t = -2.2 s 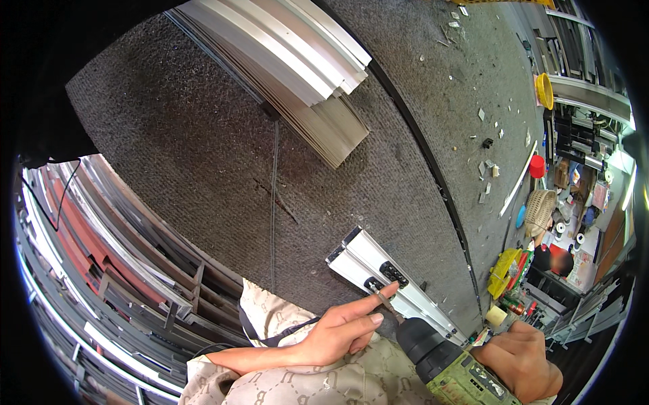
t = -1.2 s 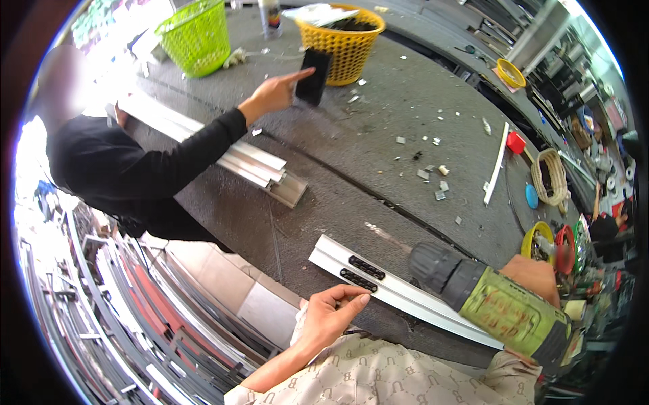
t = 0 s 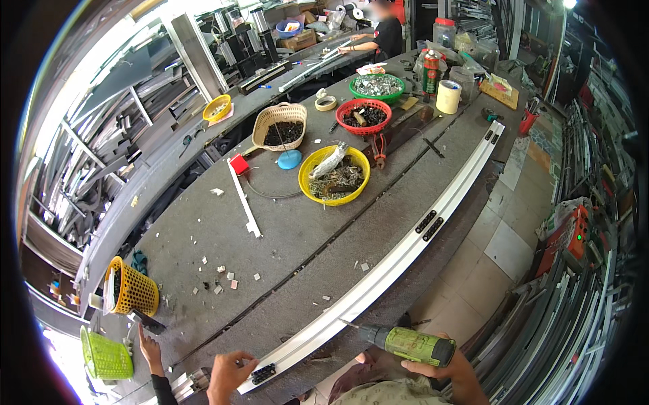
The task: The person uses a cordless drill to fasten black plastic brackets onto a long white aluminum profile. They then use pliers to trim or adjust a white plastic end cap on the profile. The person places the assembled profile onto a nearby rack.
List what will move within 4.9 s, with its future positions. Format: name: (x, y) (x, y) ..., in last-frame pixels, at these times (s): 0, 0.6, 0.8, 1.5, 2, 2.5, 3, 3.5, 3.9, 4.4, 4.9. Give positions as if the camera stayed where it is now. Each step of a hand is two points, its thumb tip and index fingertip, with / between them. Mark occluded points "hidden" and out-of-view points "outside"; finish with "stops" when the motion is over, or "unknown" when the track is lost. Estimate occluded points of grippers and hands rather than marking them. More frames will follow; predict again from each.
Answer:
green cordless drill: (414, 345) (455, 296) (461, 287) (461, 267) (444, 238) (440, 248) (363, 327) (327, 347) (332, 338) (323, 340) (335, 350)
handful of small screws: hidden hidden hidden hidden hidden hidden hidden hidden (240, 384) (255, 389) (274, 397)
left hand: (257, 364)/(251, 360) (263, 374)/(256, 370) (264, 373)/(257, 372) (349, 167)/(340, 168) (346, 155)/(343, 153) (252, 305)/(250, 314) (255, 371)/(249, 377) (256, 372)/(253, 369) (229, 383)/(233, 368) (248, 381)/(253, 373) (260, 386)/(266, 378)
right hand: (408, 368)/(403, 355) (455, 315)/(449, 306) (462, 309)/(455, 298) (459, 287)/(454, 275) (462, 258)/(455, 249) (454, 265)/(445, 263) (376, 351)/(365, 347) (344, 372)/(322, 368) (336, 368)/(329, 354) (332, 369)/(324, 355) (341, 367)/(324, 358)

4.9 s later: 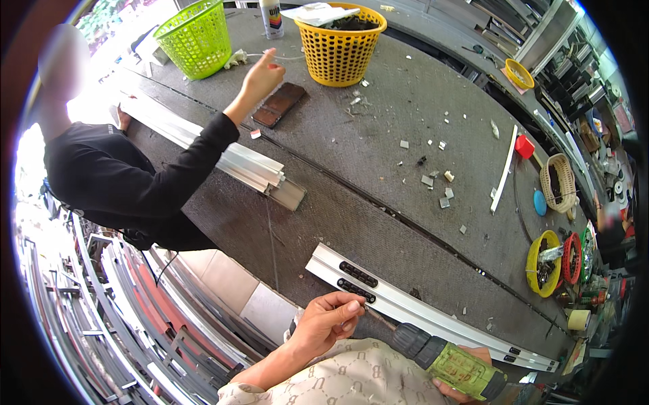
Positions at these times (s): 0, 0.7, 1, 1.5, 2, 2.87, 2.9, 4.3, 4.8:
green cordless drill: (456, 368) (470, 366) (470, 355) (475, 345) (472, 343) (441, 337) (441, 337) (443, 336) (424, 326)
left hand: (352, 302)/(360, 299) (362, 302)/(378, 302) (375, 298)/(396, 293) (375, 299)/(397, 289) (375, 307)/(395, 304) (337, 318)/(363, 279) (337, 317)/(363, 279) (340, 312)/(363, 278) (337, 297)/(358, 272)
right hand: (434, 377)/(439, 360) (447, 380)/(453, 364) (455, 373)/(460, 352) (461, 368)/(466, 340) (460, 366)/(467, 341) (447, 349)/(448, 315) (446, 349)/(448, 315) (451, 341)/(447, 313) (457, 339)/(460, 311)

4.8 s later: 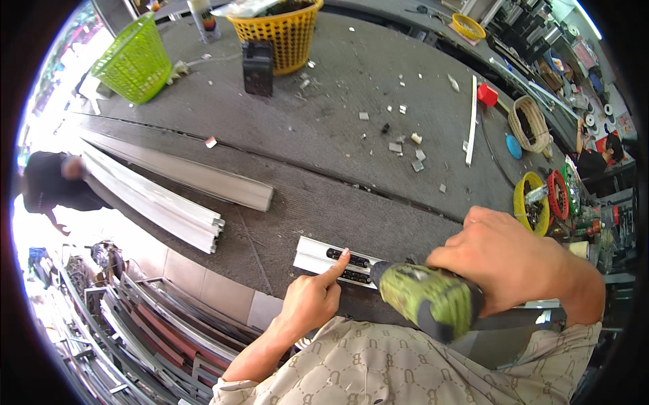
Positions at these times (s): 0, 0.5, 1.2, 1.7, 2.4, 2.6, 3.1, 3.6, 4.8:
green cordless drill: (426, 297) (440, 236) (435, 278) (419, 267) (428, 289) (443, 299) (461, 284) (443, 271) (425, 300)
handful of small screws: hidden (293, 270) (312, 278) (308, 276) (304, 294) (313, 294) hidden hidden hidden
left hand: (331, 285)/(346, 255) (286, 253)/(296, 245) (309, 262)/(318, 241) (302, 249)/(313, 252) (292, 266)/(307, 261) (304, 272)/(321, 264) (334, 261)/(354, 250) (338, 271)/(359, 250) (364, 291)/(373, 265)
right hand: (462, 302)/(459, 274) (438, 271)/(436, 262) (421, 314)/(417, 295) (412, 301)/(409, 283) (409, 308)/(408, 281) (426, 321)/(424, 308) (456, 311)/(447, 287) (450, 301)/(435, 259) (427, 278)/(422, 263)

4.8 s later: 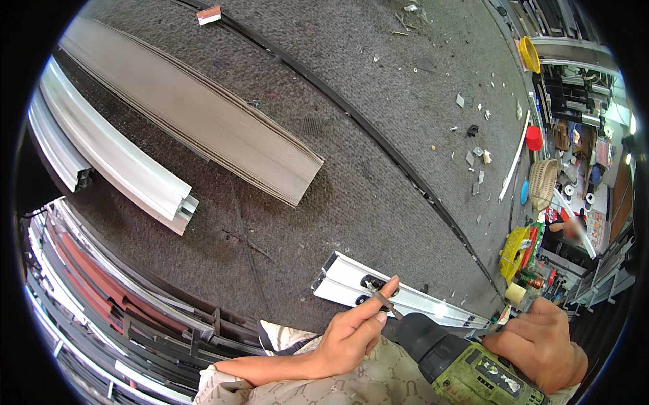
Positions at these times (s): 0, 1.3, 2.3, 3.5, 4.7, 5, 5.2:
green cordless drill: (477, 377) (494, 303) (474, 262) stops
left hand: (380, 320)/(390, 285) (349, 289)/(354, 256) (513, 239)/(516, 233) (504, 237)/(508, 233) (522, 243)/(520, 235) (516, 259)/(515, 249) (513, 256)/(514, 249)
right hand: (490, 363)/(492, 349) (481, 300)/(497, 280) (444, 290)/(470, 272) (454, 284)/(477, 281) (449, 289)/(470, 272) (439, 285)/(459, 271) (441, 285)/(455, 271)

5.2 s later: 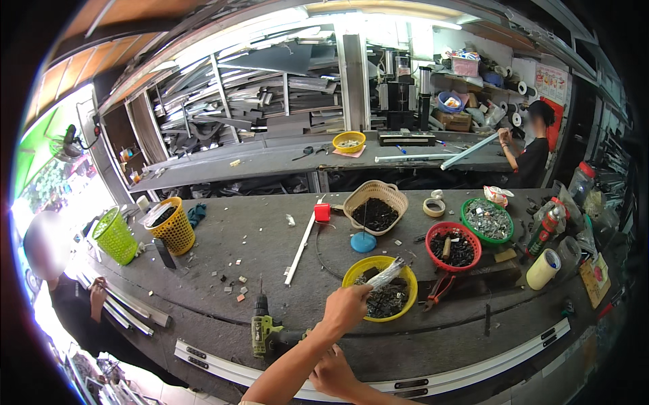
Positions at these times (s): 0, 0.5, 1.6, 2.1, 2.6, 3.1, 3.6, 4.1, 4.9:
long white aluminum profile with black brackets: (411, 384) (411, 384) (411, 384) (411, 384) (411, 384) (377, 381) (373, 381) (392, 386) (400, 385)
long white aluminum profile with black brackets: (412, 394) (412, 394) (412, 394) (412, 394) (412, 394) outside outside stops
left hand: (368, 295)/(372, 288) (372, 296)/(370, 293) outside/(307, 385) (337, 398)/(326, 371) (334, 388)/(324, 367) (327, 396)/(320, 377) (326, 392)/(312, 372) (319, 390)/(299, 372) (312, 392)/(291, 373)
right hand: (308, 370)/(308, 353) (311, 370)/(307, 348) (362, 385)/(362, 371) (398, 399)/(408, 376) (400, 396)/(411, 377) outside/(405, 384) (406, 403)/(401, 380) (414, 390)/(403, 382) (417, 384)/(411, 381)

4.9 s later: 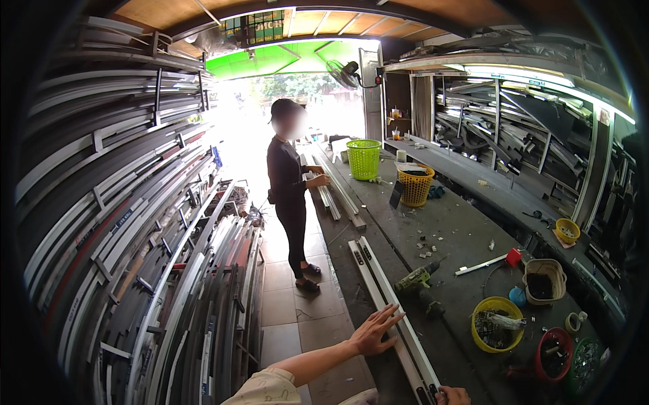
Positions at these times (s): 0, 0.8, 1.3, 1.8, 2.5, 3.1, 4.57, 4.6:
right hand: (442, 394)/(443, 388) (431, 396)/(441, 385) (434, 395)/(441, 385) (432, 395)/(438, 385) (414, 404)/(435, 389) stops

